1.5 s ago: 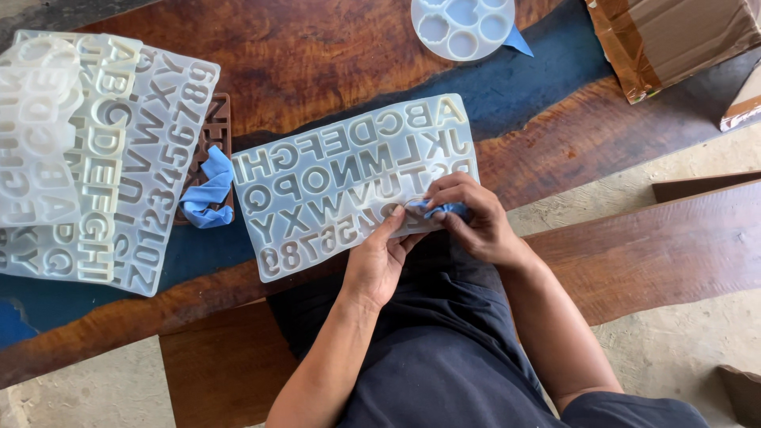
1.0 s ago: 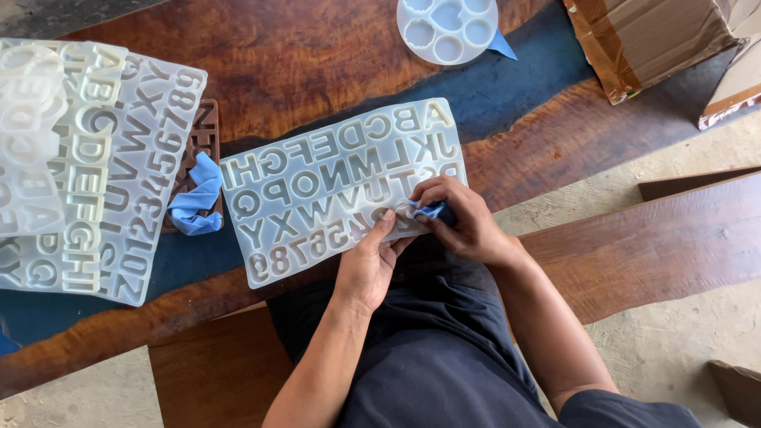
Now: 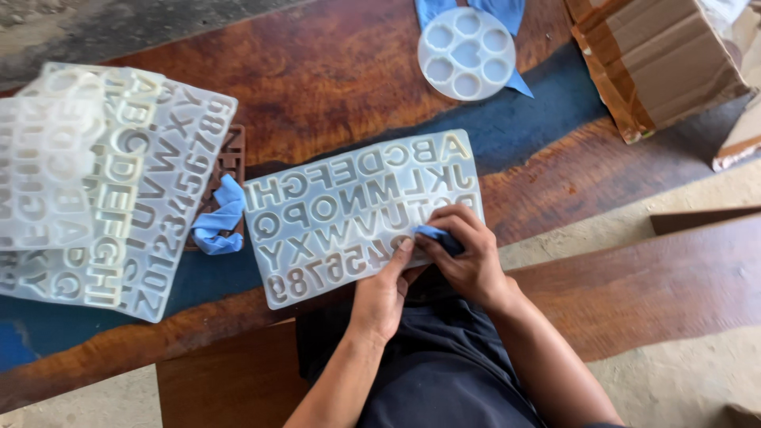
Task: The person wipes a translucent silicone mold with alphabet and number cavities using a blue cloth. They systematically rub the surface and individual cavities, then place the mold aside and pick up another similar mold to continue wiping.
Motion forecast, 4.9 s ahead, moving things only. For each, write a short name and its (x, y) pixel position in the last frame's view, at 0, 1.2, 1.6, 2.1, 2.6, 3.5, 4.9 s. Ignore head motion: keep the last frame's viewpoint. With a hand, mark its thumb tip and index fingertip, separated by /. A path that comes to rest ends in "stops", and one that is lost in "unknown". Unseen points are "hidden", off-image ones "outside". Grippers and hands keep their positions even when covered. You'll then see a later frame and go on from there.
small blue cloth: (438, 237) (432, 252) (473, 230) (457, 236) (452, 242) (417, 258) (431, 252)
left hand: (411, 239)/(411, 227) (405, 244)/(406, 229) (401, 242)/(404, 228) (402, 244)/(402, 227) (397, 247)/(382, 228) (403, 237)/(397, 228) (394, 231)/(398, 227)
right hand: (418, 234)/(425, 229) (433, 259)/(431, 254) (469, 229)/(471, 221) (449, 237)/(445, 234) (443, 239)/(445, 235) (418, 265)/(417, 262) (425, 257)/(423, 257)

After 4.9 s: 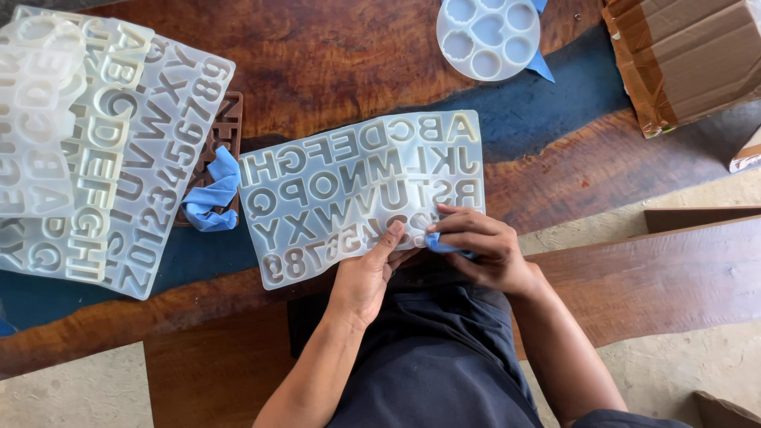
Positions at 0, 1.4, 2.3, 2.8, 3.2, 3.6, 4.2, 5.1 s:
small blue cloth: (441, 243) (449, 236) (450, 241) (471, 241) (460, 244) (468, 234) (454, 239) (444, 228)
left hand: (403, 217)/(406, 213) (397, 216)/(422, 217) (394, 222)/(425, 221) (396, 222)/(425, 225) (398, 219)/(427, 218) (394, 219)/(419, 213) (398, 223)/(407, 207) (384, 230)/(389, 214)
right hand: (434, 247)/(432, 247) (432, 245)/(436, 232) (436, 245)/(438, 235) (456, 248)/(453, 242) (440, 250)/(446, 241) (451, 238)/(456, 231) (441, 245)/(442, 237) (434, 229)/(432, 227)

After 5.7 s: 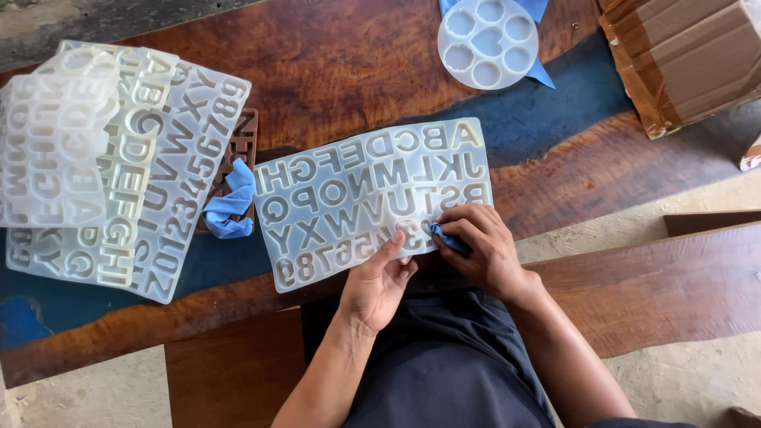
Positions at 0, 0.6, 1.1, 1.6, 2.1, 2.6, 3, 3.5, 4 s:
small blue cloth: (448, 239) (460, 217) (433, 235) (450, 231) (443, 232) (433, 233) (444, 235) (442, 232) (427, 246)
left hand: (398, 229)/(403, 231) (409, 223)/(410, 228) (411, 220)/(413, 230) (409, 221)/(403, 230) (406, 229)/(404, 231) (408, 228)/(402, 238) (394, 231)/(390, 240) (396, 235)/(397, 240) (392, 231)/(388, 247)
right hand: (434, 235)/(442, 230) (443, 220)/(440, 216) (429, 241)/(423, 238) (437, 232)/(433, 229) (433, 231)/(428, 228) (419, 237)/(420, 230) (427, 234)/(438, 235) (424, 230)/(434, 232) (410, 247)/(426, 242)

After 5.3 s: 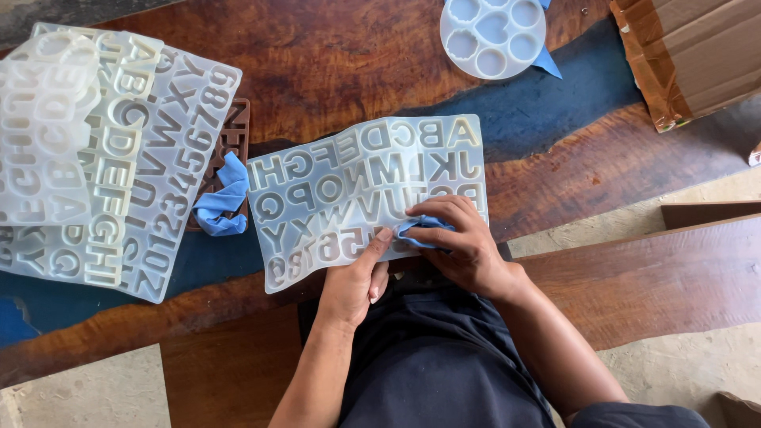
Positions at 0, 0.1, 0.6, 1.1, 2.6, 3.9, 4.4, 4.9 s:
small blue cloth: (422, 231) (420, 234) (442, 232) (441, 228) (431, 236) (440, 228) (439, 229) (426, 240)
right hand: (413, 241)/(407, 235) (415, 240)/(406, 239) (437, 223)/(427, 226) (440, 229)/(434, 227) (432, 234)/(418, 222) (428, 225)/(427, 222) (431, 241)/(417, 238) (417, 249)/(414, 244)

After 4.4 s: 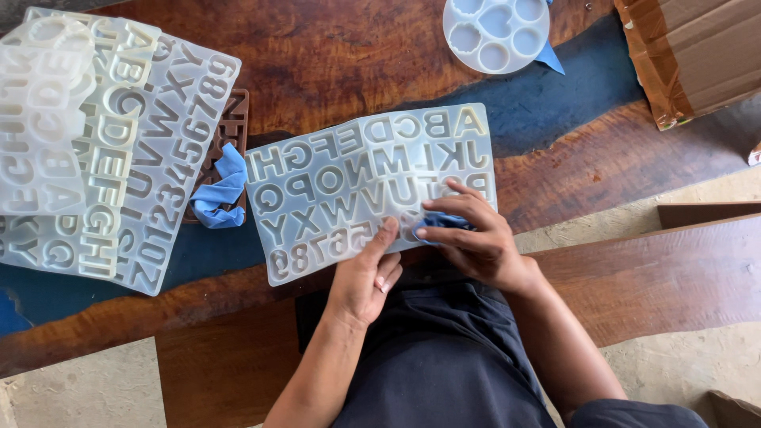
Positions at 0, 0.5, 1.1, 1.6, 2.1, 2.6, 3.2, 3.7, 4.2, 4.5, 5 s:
small blue cloth: (440, 224) (427, 235) (462, 223) (453, 224) (443, 229) (446, 233) (448, 241) (465, 237) (458, 233) (441, 237) (451, 230)
left hand: (398, 215)/(394, 236) (397, 219)/(397, 236) (394, 224)/(401, 226) (387, 225)/(401, 222) (392, 224)/(404, 221) (391, 228)/(401, 220) (416, 237)/(418, 229) (411, 229)/(417, 253) (411, 226)/(410, 246) (412, 226)/(410, 236) (403, 237)/(406, 231)
right hand: (432, 235)/(418, 232) (418, 244)/(415, 239) (458, 213)/(453, 215) (449, 220)/(445, 220) (439, 241)/(430, 235) (442, 240)/(435, 235) (442, 249)/(435, 244) (470, 233)/(458, 228) (455, 231)/(451, 224) (436, 246)/(429, 240) (442, 227)/(435, 223)

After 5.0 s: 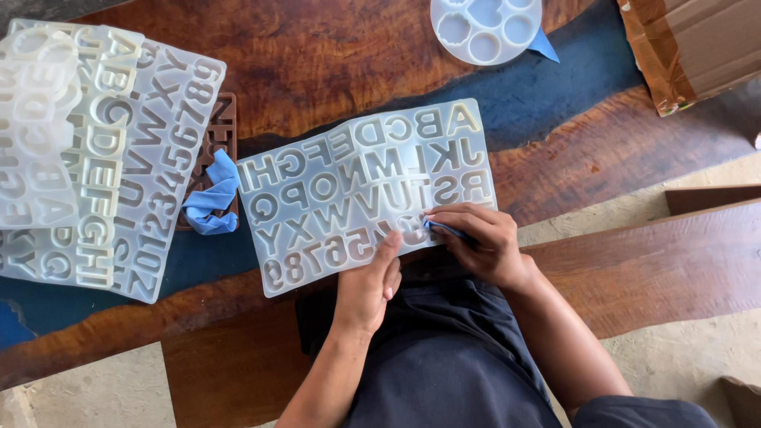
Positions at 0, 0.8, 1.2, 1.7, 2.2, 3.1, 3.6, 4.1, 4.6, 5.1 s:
translucent silicone alphabet mold: (367, 194) (369, 190) (368, 188) (368, 185) (371, 186) (361, 198) (361, 186) (367, 187) (370, 184) (383, 179)
small blue cloth: (444, 228) (413, 230) (419, 220) (405, 217) (412, 228) (432, 207) (413, 221) (420, 202) (422, 211) (425, 211)
left hand: (396, 236)/(399, 230) (375, 221)/(380, 235) (371, 223)/(364, 245) (366, 217)/(373, 234) (363, 215)/(373, 230) (359, 216)/(358, 240) (357, 210)/(373, 226) (372, 215)/(392, 218) (378, 211)/(382, 203) (379, 219)/(387, 204)
right hand: (434, 226)/(427, 222) (401, 230)/(397, 223) (405, 214)/(403, 212) (392, 228)/(373, 209) (403, 242)/(391, 234) (419, 203)/(424, 189) (397, 213)/(400, 205) (405, 196)/(404, 192) (413, 205)/(423, 205) (415, 206)/(425, 206)

